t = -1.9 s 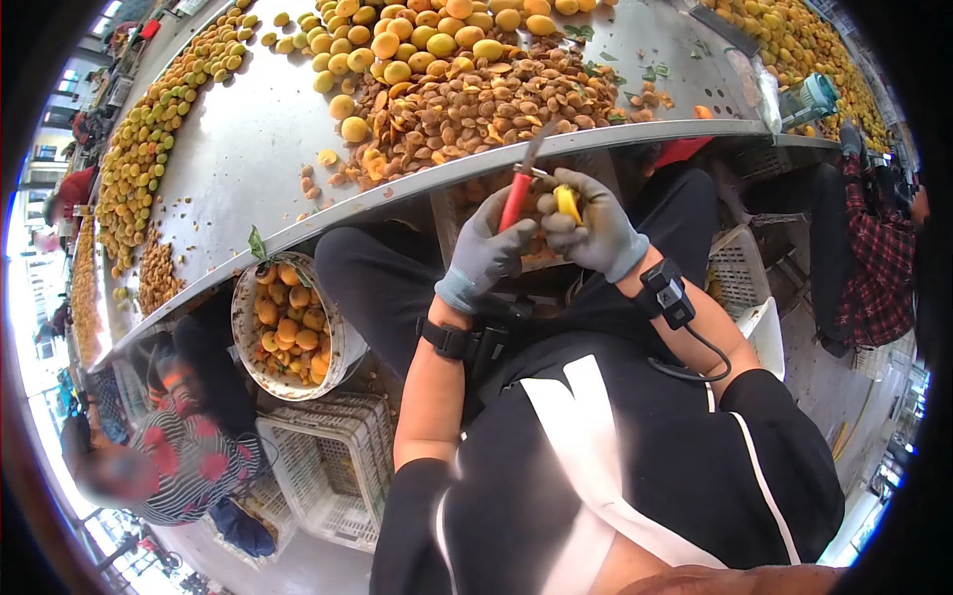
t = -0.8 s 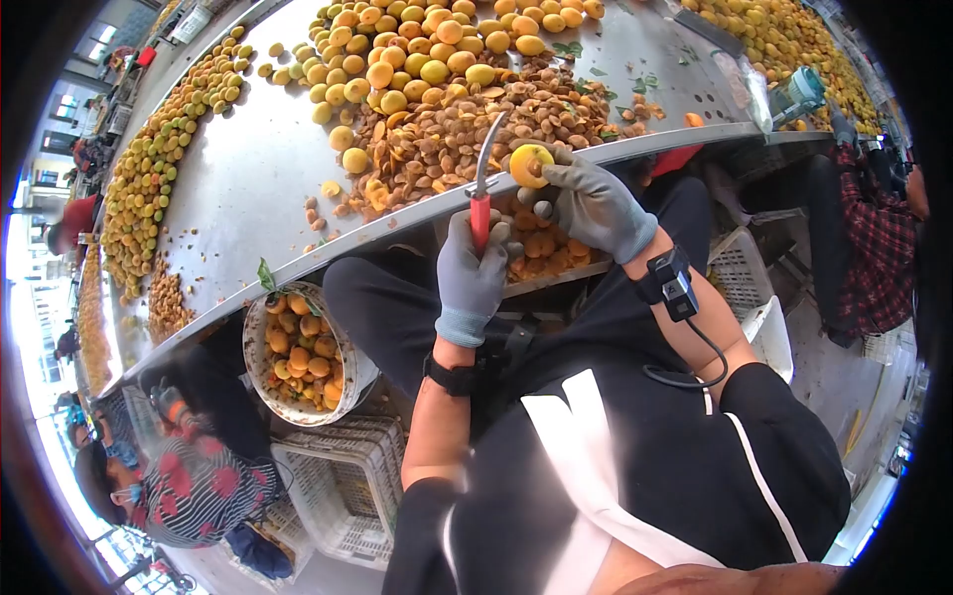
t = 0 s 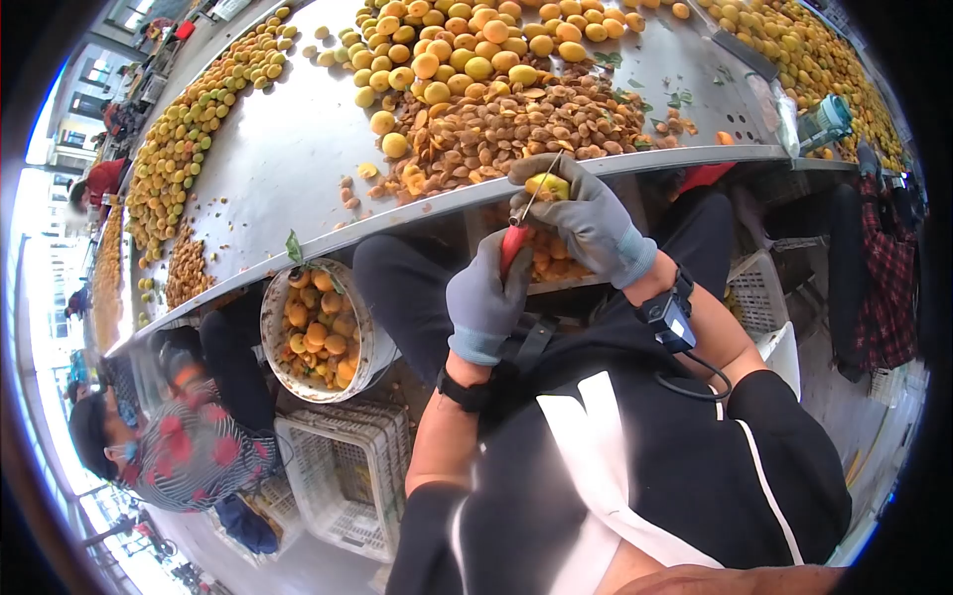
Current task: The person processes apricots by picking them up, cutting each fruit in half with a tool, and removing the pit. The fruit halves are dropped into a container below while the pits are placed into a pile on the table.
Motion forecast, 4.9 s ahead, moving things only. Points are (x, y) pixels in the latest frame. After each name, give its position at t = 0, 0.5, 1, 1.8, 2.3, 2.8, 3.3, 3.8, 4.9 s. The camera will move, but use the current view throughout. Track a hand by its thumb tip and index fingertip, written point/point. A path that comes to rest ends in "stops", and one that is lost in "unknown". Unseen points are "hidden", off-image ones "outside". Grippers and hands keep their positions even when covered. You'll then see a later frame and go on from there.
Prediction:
red-handled curved pitting knife: (518, 223) (478, 257) (350, 314) (333, 358) hidden hidden hidden hidden (455, 266)
yellow apricot: (546, 187) (498, 211) (321, 276) (301, 335) (341, 317) (381, 308) (478, 267) (532, 252) (493, 258)
left hand: (524, 253)/(510, 234) (487, 278)/(469, 266) (370, 320)/(354, 323) (338, 360)/(328, 362) (353, 291)/(334, 283) (430, 223)/(412, 204) (515, 189)/(503, 166) (589, 167)/(583, 144) (472, 267)/(449, 254)
right hand: (537, 213)/(519, 166) (504, 239)/(472, 169) (323, 300)/(298, 268) (307, 364)/(289, 333) (335, 352)/(327, 332) (368, 350)/(350, 328) (442, 304)/(426, 271) (517, 285)/(498, 241) (490, 288)/(449, 239)

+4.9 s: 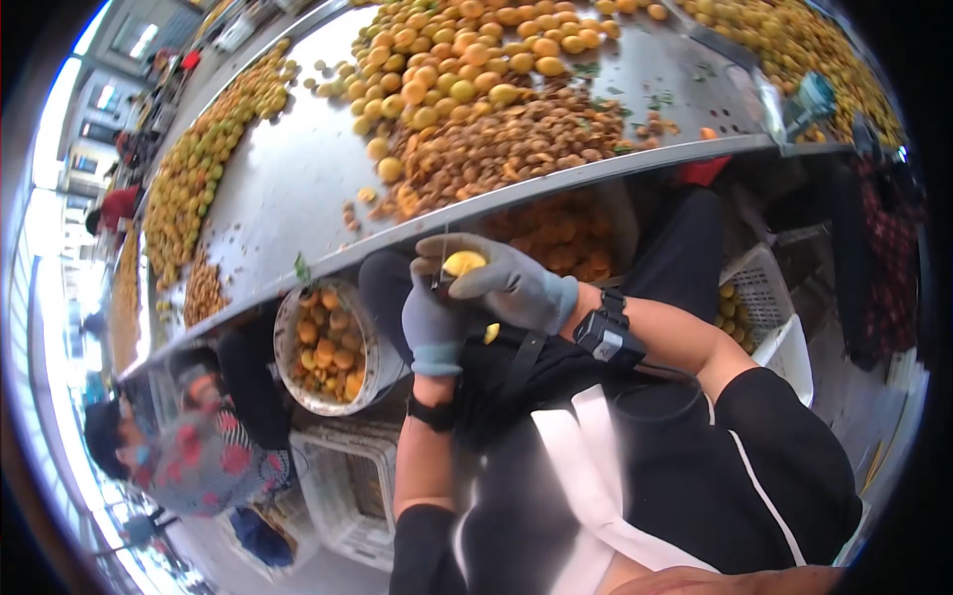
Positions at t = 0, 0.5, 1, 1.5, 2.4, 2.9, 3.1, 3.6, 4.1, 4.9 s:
red-handled curved pitting knife: (442, 277) (358, 346) (348, 402) (368, 305) (396, 251) (432, 254) (490, 263) (550, 297) (556, 297) (557, 287)
yellow apricot: (465, 265) (401, 278) hidden hidden hidden hidden hidden hidden hidden hidden
yellow-orange apricot: (549, 65) hidden hidden hidden (541, 62) (542, 99) (569, 182) (592, 243) (601, 251) (593, 252)
left hand: (457, 278)/(436, 266) (378, 342)/(369, 334) (353, 389)/(357, 390) (382, 293)/(380, 283) (417, 244)/(429, 239) (461, 249)/(466, 243) (523, 260)/(522, 251) (571, 300)/(568, 283) (580, 302)/(575, 276) (577, 290)/(573, 265)
right hand: (461, 292)/(426, 250) (400, 281)/(386, 276) (328, 330)/(318, 336) (469, 199)/(447, 201) (540, 72)/(545, 54) (548, 112)/(533, 90) (548, 211)/(553, 169) (571, 280)/(567, 229) (585, 289)/(577, 239) (581, 279)/(572, 228)

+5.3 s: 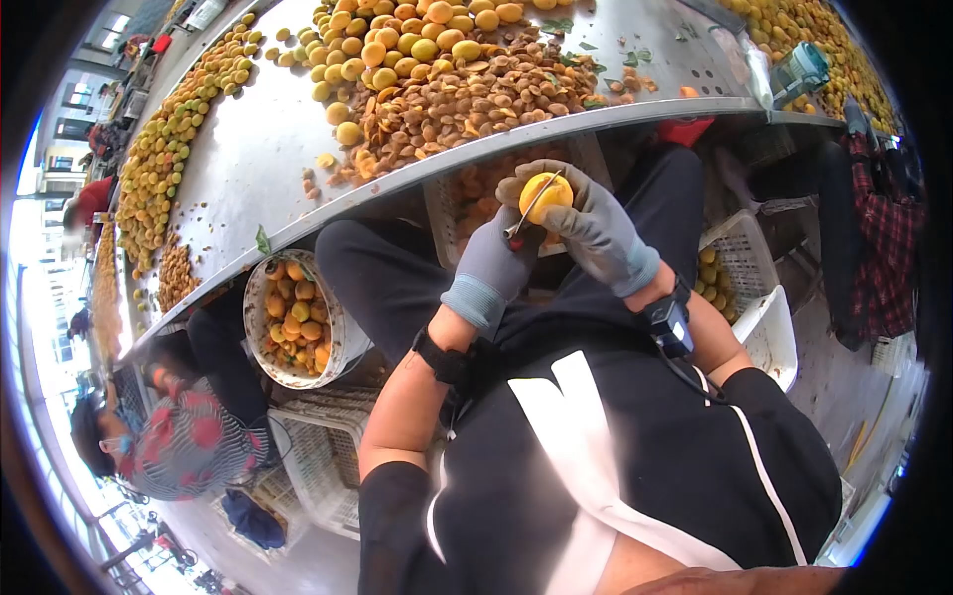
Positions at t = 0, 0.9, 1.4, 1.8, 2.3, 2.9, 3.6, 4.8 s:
red-handled curved pitting knife: (517, 231) (522, 229) (515, 232) (514, 231) (513, 235) (511, 232) (495, 231) (456, 230)
yellow-orange apricot: (546, 198) (544, 199) (533, 204) (532, 207) (533, 210) (529, 211) (547, 210) (530, 229)
left hand: (538, 233)/(531, 208) (551, 234)/(538, 218) (534, 239)/(524, 228) (525, 237)/(513, 224) (517, 245)/(503, 227) (525, 238)/(518, 218) (526, 236)/(523, 241) (495, 226)/(502, 226)
right hand: (546, 211)/(523, 175) (540, 214)/(529, 182) (543, 202)/(526, 192) (552, 195)/(528, 189) (550, 201)/(523, 201) (549, 204)/(522, 196) (553, 202)/(536, 188) (538, 224)/(519, 209)

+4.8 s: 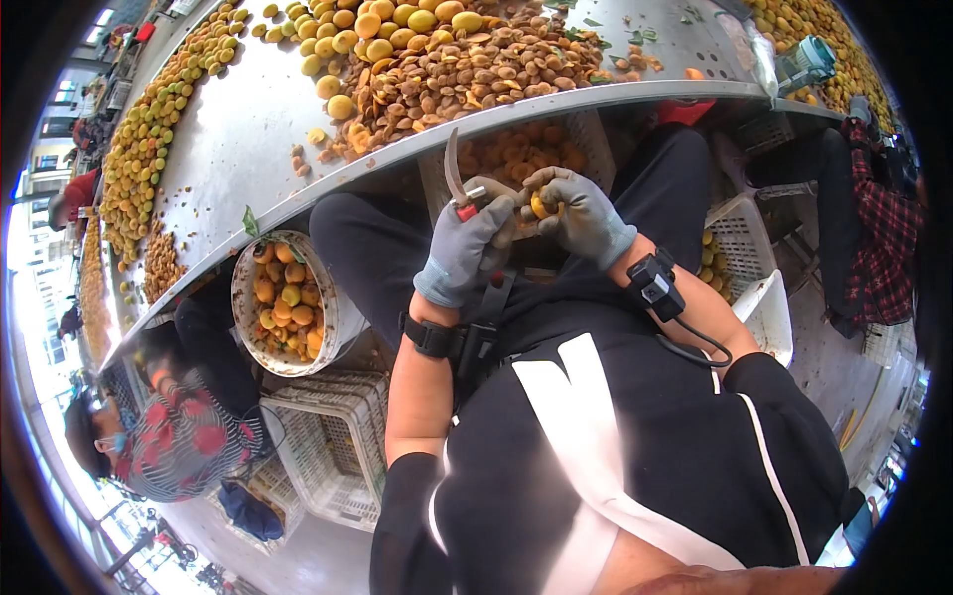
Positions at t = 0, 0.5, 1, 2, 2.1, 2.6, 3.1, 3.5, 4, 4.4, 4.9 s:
red-handled curved pitting knife: (463, 204) (471, 207) (414, 200) (431, 202) (429, 201) (435, 209) (446, 208) (444, 211) (452, 221) (443, 225) (437, 220)
yellow-orange apricot: (541, 204) (531, 202) (512, 279) (531, 232) (536, 226) (536, 261) (544, 261) (540, 274) (546, 266) (546, 279) (537, 256)
left hand: (505, 200)/(512, 200) (509, 207)/(512, 213) (429, 186)/(448, 184) (423, 162)/(438, 147) (420, 163)/(433, 154) (444, 168)/(447, 144) (464, 178)/(477, 159) (446, 179)/(470, 164) (463, 188)/(502, 179) (444, 201)/(488, 204) (418, 177)/(461, 168)
right hand: (547, 200)/(527, 184) (535, 194)/(523, 185) (502, 266)/(482, 271) (509, 244)/(506, 244) (515, 233)/(513, 226) (524, 269)/(504, 252) (530, 279)/(518, 252) (525, 292)/(511, 261) (535, 275)/(518, 253) (540, 290)/(515, 265) (531, 280)/(520, 240)

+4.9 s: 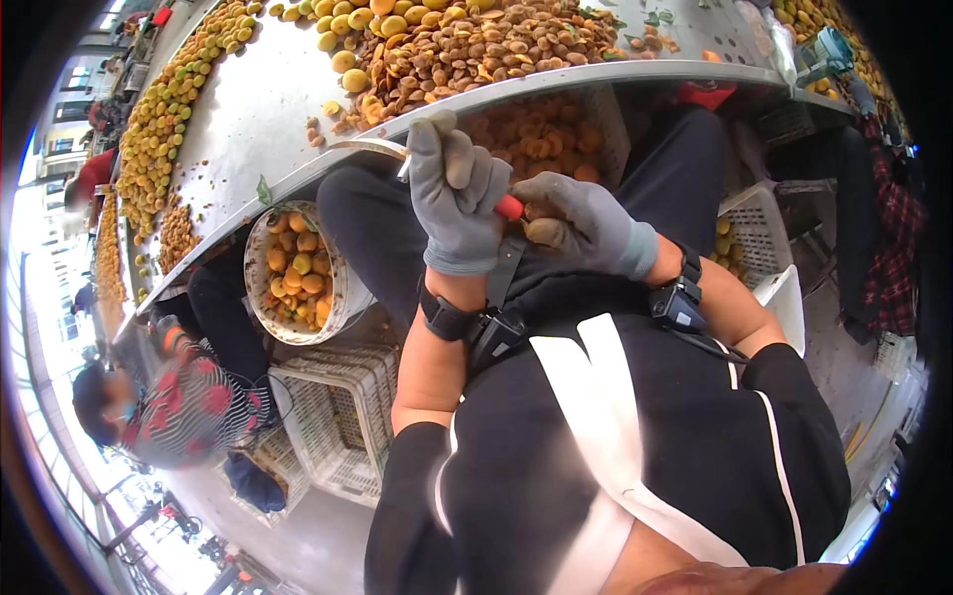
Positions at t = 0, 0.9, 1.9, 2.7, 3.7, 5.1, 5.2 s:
red-handled curved pitting knife: (432, 170) (391, 186) (434, 161) (507, 160) (558, 181) (531, 157) (529, 155)
yellow-orange apricot: (536, 214) (510, 100) hidden hidden hidden hidden hidden
yellow-green apricot: outside outside outside (538, 106) (608, 131) (568, 106) (568, 108)
left hand: (415, 128)/(456, 119) (369, 156)/(393, 147) (465, 149)/(473, 151) (522, 159)/(507, 142) (576, 202)/(564, 172) (546, 178)/(537, 165) (544, 178)/(535, 165)
right hand: (529, 237)/(520, 198) (506, 73)/(484, 80) outside (522, 121)/(518, 100) (599, 159)/(595, 113) (579, 108)/(545, 91) (569, 119)/(543, 99)

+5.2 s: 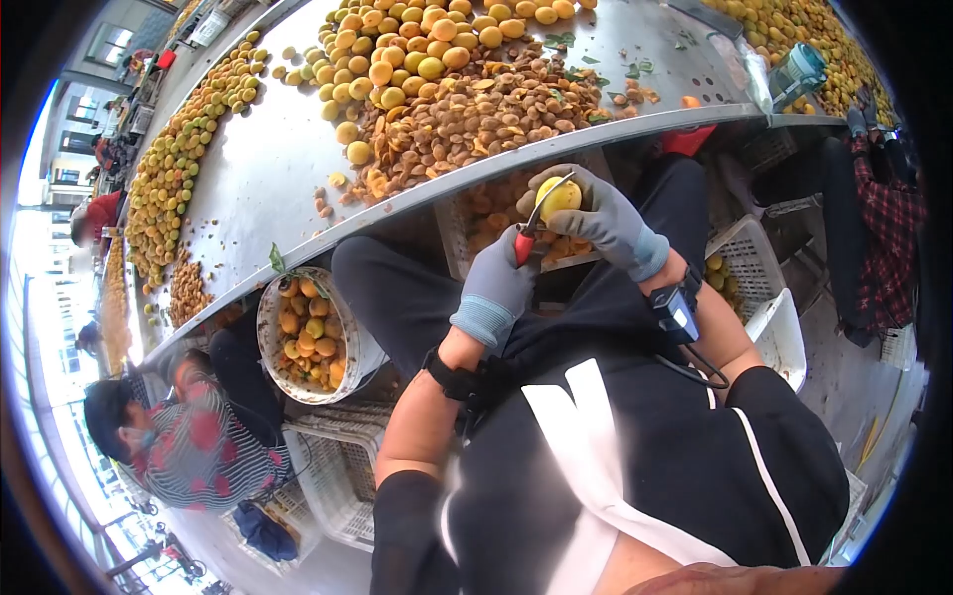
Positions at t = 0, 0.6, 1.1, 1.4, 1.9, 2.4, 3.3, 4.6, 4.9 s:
red-handled curved pitting knife: (526, 234) (530, 225) (519, 227) (525, 223) (521, 226) (520, 235) (526, 229) (456, 144) (456, 144)
yellow-green apricot: (558, 198) (549, 197) (542, 200) (539, 202) (539, 204) (540, 212) (545, 204) (539, 194) (554, 210)
left hand: (541, 254)/(532, 242) (547, 249)/(535, 235) (526, 254)/(515, 235) (532, 253)/(521, 237) (523, 253)/(511, 241) (518, 251)/(507, 245) (525, 251)/(517, 241) (559, 222)/(525, 160) (567, 238)/(530, 188)
right hand: (560, 209)/(536, 187) (563, 196)/(535, 175) (541, 213)/(522, 184) (552, 197)/(528, 191) (540, 210)/(526, 197) (547, 211)/(528, 208) (554, 200)/(541, 195) (552, 149)/(524, 159) (556, 168)/(535, 180)

